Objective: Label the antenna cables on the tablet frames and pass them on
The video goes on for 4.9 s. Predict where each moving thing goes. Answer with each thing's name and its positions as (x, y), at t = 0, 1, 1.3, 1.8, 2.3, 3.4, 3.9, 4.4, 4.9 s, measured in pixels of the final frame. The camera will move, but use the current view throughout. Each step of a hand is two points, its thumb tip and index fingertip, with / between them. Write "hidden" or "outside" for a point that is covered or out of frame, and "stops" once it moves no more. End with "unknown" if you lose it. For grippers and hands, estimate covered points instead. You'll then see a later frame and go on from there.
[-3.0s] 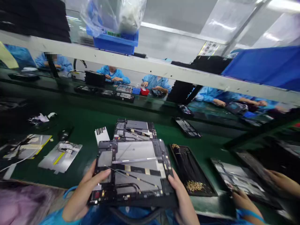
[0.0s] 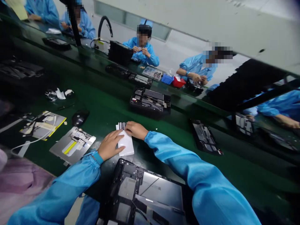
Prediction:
black tablet frame with silver panel: (148, 200) (153, 211) (153, 208) (151, 206) (151, 202) (150, 202) (147, 206) stops
left hand: (124, 147)/(125, 137) outside outside outside outside outside outside/(116, 218) (123, 144)/(126, 136) (125, 143)/(127, 135)
right hand: (126, 130)/(125, 132) outside outside outside outside outside outside (126, 129)/(125, 129) (132, 118)/(131, 121)

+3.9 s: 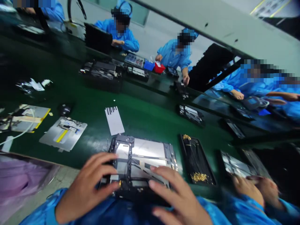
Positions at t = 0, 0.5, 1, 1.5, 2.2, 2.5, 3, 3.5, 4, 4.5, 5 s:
black tablet frame with silver panel: (142, 166) (142, 166) (142, 166) (137, 160) (135, 163) (135, 162) (136, 163) (136, 163) (136, 160) (143, 168) (147, 116)
left hand: (115, 179)/(114, 170) (114, 127)/(115, 120) (116, 125)/(116, 118) unknown
right hand: (155, 204)/(147, 181) (115, 113)/(114, 114) (119, 101)/(118, 103) (188, 197)/(186, 197) (175, 192)/(171, 191) (178, 193)/(177, 191) (178, 192)/(176, 191) (177, 192)/(175, 190) (169, 205)/(167, 190) (178, 194)/(183, 172) (171, 123)/(167, 117)

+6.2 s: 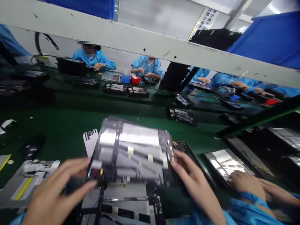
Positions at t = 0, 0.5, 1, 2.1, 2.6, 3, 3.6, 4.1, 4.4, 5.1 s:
black tablet frame with silver panel: (133, 153) (128, 192) (128, 192) (127, 195) (125, 196) (126, 194) (126, 195) (125, 196) (125, 204) (111, 198)
left hand: (86, 183)/(88, 162) (64, 205)/(72, 196) (95, 151)/(85, 133) outside outside outside outside outside outside/(87, 214) (94, 151)/(87, 136)
right hand: (172, 161)/(169, 152) (168, 181)/(166, 173) (91, 141)/(90, 143) outside outside outside outside outside outside (92, 140)/(91, 142)

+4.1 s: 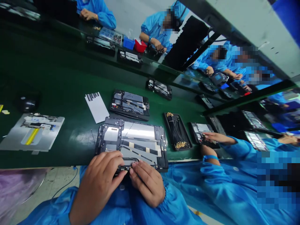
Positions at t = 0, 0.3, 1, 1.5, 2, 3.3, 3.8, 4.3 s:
black tablet frame with silver panel: (132, 144) (132, 148) (124, 141) (124, 141) (130, 143) (129, 148) (129, 148) (125, 148)
left hand: (122, 168)/(124, 165) (100, 157)/(107, 148) (96, 114)/(87, 98) (97, 110)/(89, 96) (137, 177)/(142, 170) (156, 167)/(156, 170) (155, 167)/(155, 170) (147, 174)/(151, 165)
right hand: (134, 178)/(129, 172) (127, 186)/(123, 174) (93, 103)/(92, 105) (98, 80)/(96, 85) (168, 172)/(166, 173) (162, 169)/(162, 168) (162, 169)/(161, 168) (154, 175)/(153, 167)

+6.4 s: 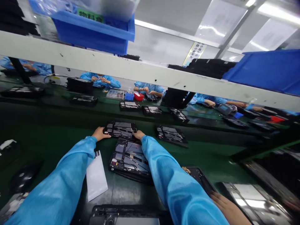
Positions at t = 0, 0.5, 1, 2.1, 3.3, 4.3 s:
black tablet frame with silver panel: (121, 130) (135, 171) outside outside outside outside
left hand: (111, 131)/(108, 128) (107, 183)/(96, 159) outside/(71, 223) (97, 168)/(89, 152) outside outside
right hand: (131, 132)/(132, 132) (171, 172)/(167, 158) outside/(178, 208) (103, 153)/(100, 156) outside outside

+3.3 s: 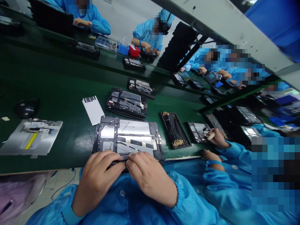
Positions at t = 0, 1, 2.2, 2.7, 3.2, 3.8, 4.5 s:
black tablet frame with silver panel: (141, 88) (141, 88) (141, 88) (141, 88) (118, 82) (120, 95) (120, 95)
left hand: (120, 166)/(124, 166) (121, 166)/(125, 165) (119, 163)/(121, 156) (93, 92)/(95, 95) (107, 79)/(104, 78) (96, 104)/(93, 100) (89, 112)/(87, 103)
right hand: (129, 168)/(126, 166) (132, 165)/(129, 163) (127, 172)/(125, 163) (137, 98)/(135, 97) (129, 85)/(131, 86) (132, 90)/(132, 86) (88, 107)/(90, 105)

